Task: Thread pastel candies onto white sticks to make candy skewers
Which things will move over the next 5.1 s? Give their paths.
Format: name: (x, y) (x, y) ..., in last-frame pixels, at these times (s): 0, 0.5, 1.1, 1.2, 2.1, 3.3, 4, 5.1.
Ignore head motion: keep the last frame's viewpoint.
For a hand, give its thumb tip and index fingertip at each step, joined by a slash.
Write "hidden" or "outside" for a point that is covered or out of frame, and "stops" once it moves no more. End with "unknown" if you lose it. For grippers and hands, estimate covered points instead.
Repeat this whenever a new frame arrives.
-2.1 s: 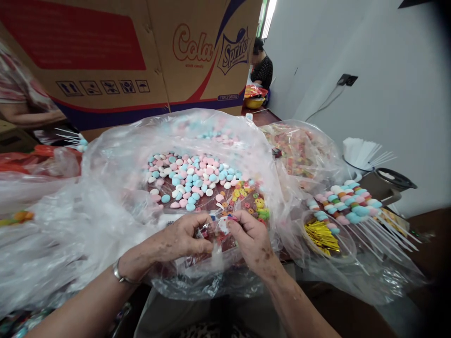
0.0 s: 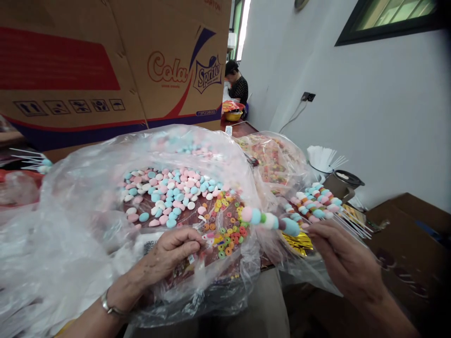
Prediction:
clear printed candy wrapper: (192, 257) (180, 259) (181, 263) (181, 263) (178, 256) (181, 254) (185, 276) hidden
pastel candy skewer: (271, 222) (239, 241) (226, 254) (225, 250) (217, 249) (209, 253) (207, 272) (201, 279)
left hand: (200, 244)/(202, 250) (189, 239)/(192, 251) (189, 247)/(191, 258) (189, 247)/(191, 257) (180, 236)/(181, 243) (185, 259)/(180, 266) (204, 304)/(208, 286) unknown
right hand: (313, 235)/(305, 232) (291, 244)/(278, 242) (274, 249)/(268, 254) (274, 246)/(266, 252) (264, 255)/(257, 259) (253, 253)/(251, 267) (249, 254)/(252, 269) (245, 262)/(247, 274)

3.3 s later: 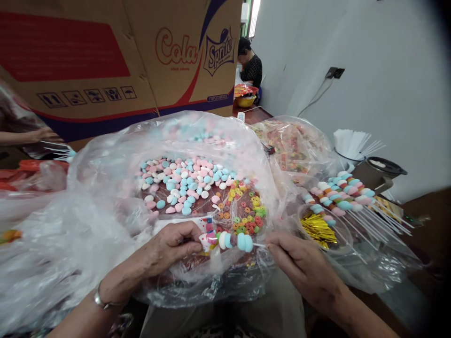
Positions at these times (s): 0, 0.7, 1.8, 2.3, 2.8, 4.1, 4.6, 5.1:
clear printed candy wrapper: (197, 240) (202, 261) hidden hidden hidden (212, 213) (199, 215) (199, 214)
pastel candy skewer: (225, 240) (224, 259) (218, 265) (220, 263) (219, 264) (226, 227) (214, 229) (211, 227)
left hand: (201, 245)/(196, 251) (222, 289)/(225, 272) unknown
right hand: (272, 243)/(270, 257) (268, 244)/(271, 259) (264, 252)/(265, 264) (264, 246)/(272, 262) (263, 251)/(266, 267) (252, 258)/(243, 265) (248, 258)/(237, 258) (232, 258)/(227, 276)

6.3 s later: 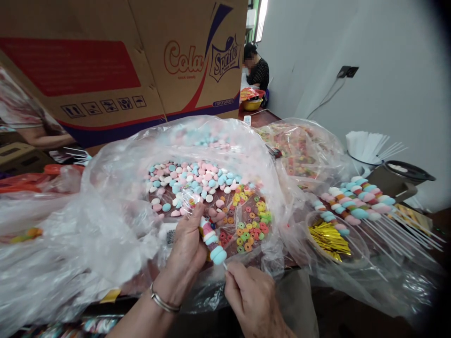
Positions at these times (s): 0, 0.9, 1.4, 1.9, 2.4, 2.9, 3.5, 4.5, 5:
clear printed candy wrapper: (199, 220) (202, 227) (204, 222) (206, 221) (201, 215) (203, 215) (203, 208) (213, 218) (197, 270)
pastel candy skewer: (209, 237) (208, 239) (210, 228) (210, 226) (207, 221) (205, 216) (205, 209) (215, 220) (197, 271)
left hand: (203, 205)/(205, 209) (204, 196)/(205, 202) (206, 196)/(205, 205) (206, 201)/(210, 206) (213, 200)/(211, 214) (220, 209)/(215, 221) (230, 218)/(236, 228) (244, 272)/(245, 288) (225, 258)/(225, 255)
right hand: (234, 271)/(227, 278) (230, 275)/(229, 289) (229, 253)/(225, 268) (227, 254)/(225, 269) (226, 257)/(226, 274) (222, 256)/(227, 275) (227, 246)/(221, 258) (232, 234)/(232, 247) (228, 256)/(229, 261)

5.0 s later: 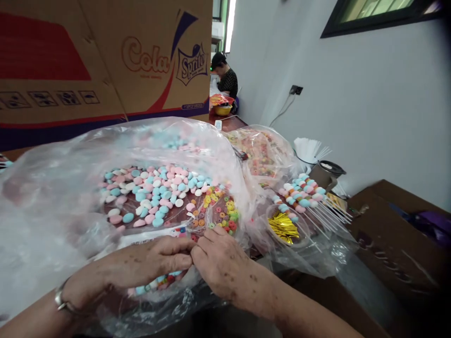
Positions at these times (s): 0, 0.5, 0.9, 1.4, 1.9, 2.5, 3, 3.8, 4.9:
clear printed candy wrapper: (162, 280) (176, 263) (180, 277) (180, 283) (180, 284) (181, 286) (182, 286) (204, 276) (172, 277)
pastel candy skewer: (162, 281) (177, 263) (182, 274) (182, 280) (183, 280) (184, 281) (184, 283) (206, 274) (173, 277)
gold twist tie: hidden hidden hidden hidden hidden hidden (281, 213) (223, 240) hidden
left hand: (193, 260)/(194, 257) (202, 249)/(190, 267) (204, 243)/(198, 261) (205, 251)/(198, 267) (205, 252)/(197, 269) (207, 256)/(197, 272) (207, 256)/(198, 272) (222, 246)/(218, 260) (202, 279)/(206, 284)
right hand: (197, 259)/(198, 264) (263, 219)/(261, 231) (289, 222)/(284, 227) (292, 223)/(285, 226) (293, 220)/(288, 223) (279, 218)/(273, 219) (284, 211)/(282, 214) (217, 227)/(217, 228) (204, 273)/(208, 273)

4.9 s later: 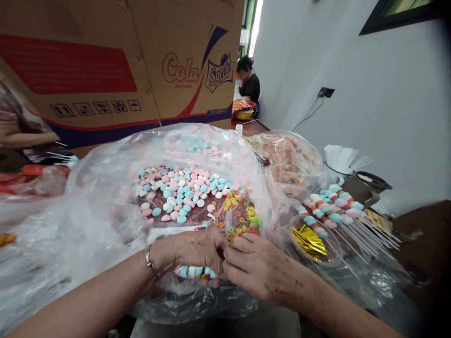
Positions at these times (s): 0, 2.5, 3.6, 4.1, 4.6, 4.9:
clear printed candy wrapper: (178, 232) (175, 244) (199, 246) (203, 250) (199, 252) (195, 252)
pastel candy skewer: hidden hidden hidden hidden (331, 202) (258, 233)
right hand: (227, 275)/(229, 275) (198, 222)/(196, 230) (215, 221)/(224, 243) (340, 219)/(334, 219) (363, 231)/(351, 230) (309, 245)/(297, 241)

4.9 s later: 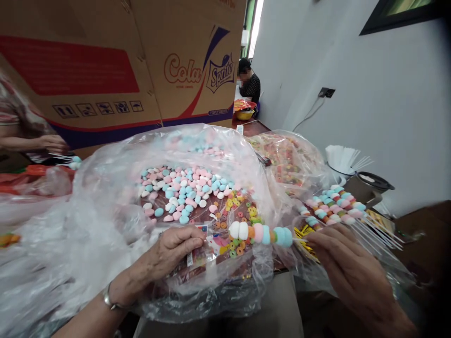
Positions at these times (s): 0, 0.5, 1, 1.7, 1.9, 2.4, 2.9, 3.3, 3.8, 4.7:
pastel candy skewer: (261, 234) (248, 248) (246, 239) (248, 247) (249, 246) (249, 243) (250, 244) (249, 243) (243, 249) (237, 248)
left hand: (201, 239)/(200, 252) (203, 240)/(198, 255) (200, 241)/(192, 257) (201, 245)/(197, 258) (201, 241)/(194, 256) (200, 240)/(195, 256) (203, 240)/(196, 255) (202, 239)/(195, 255) (203, 240)/(194, 256) (200, 238)/(194, 252)
right hand: (312, 246)/(300, 242) (301, 252)/(287, 248) (295, 248)/(285, 244) (296, 243)/(288, 248) (299, 245)/(290, 247) (301, 244)/(292, 244) (300, 249)/(291, 249) (299, 250)/(290, 248) (292, 252)/(284, 252) (287, 249)/(286, 263)

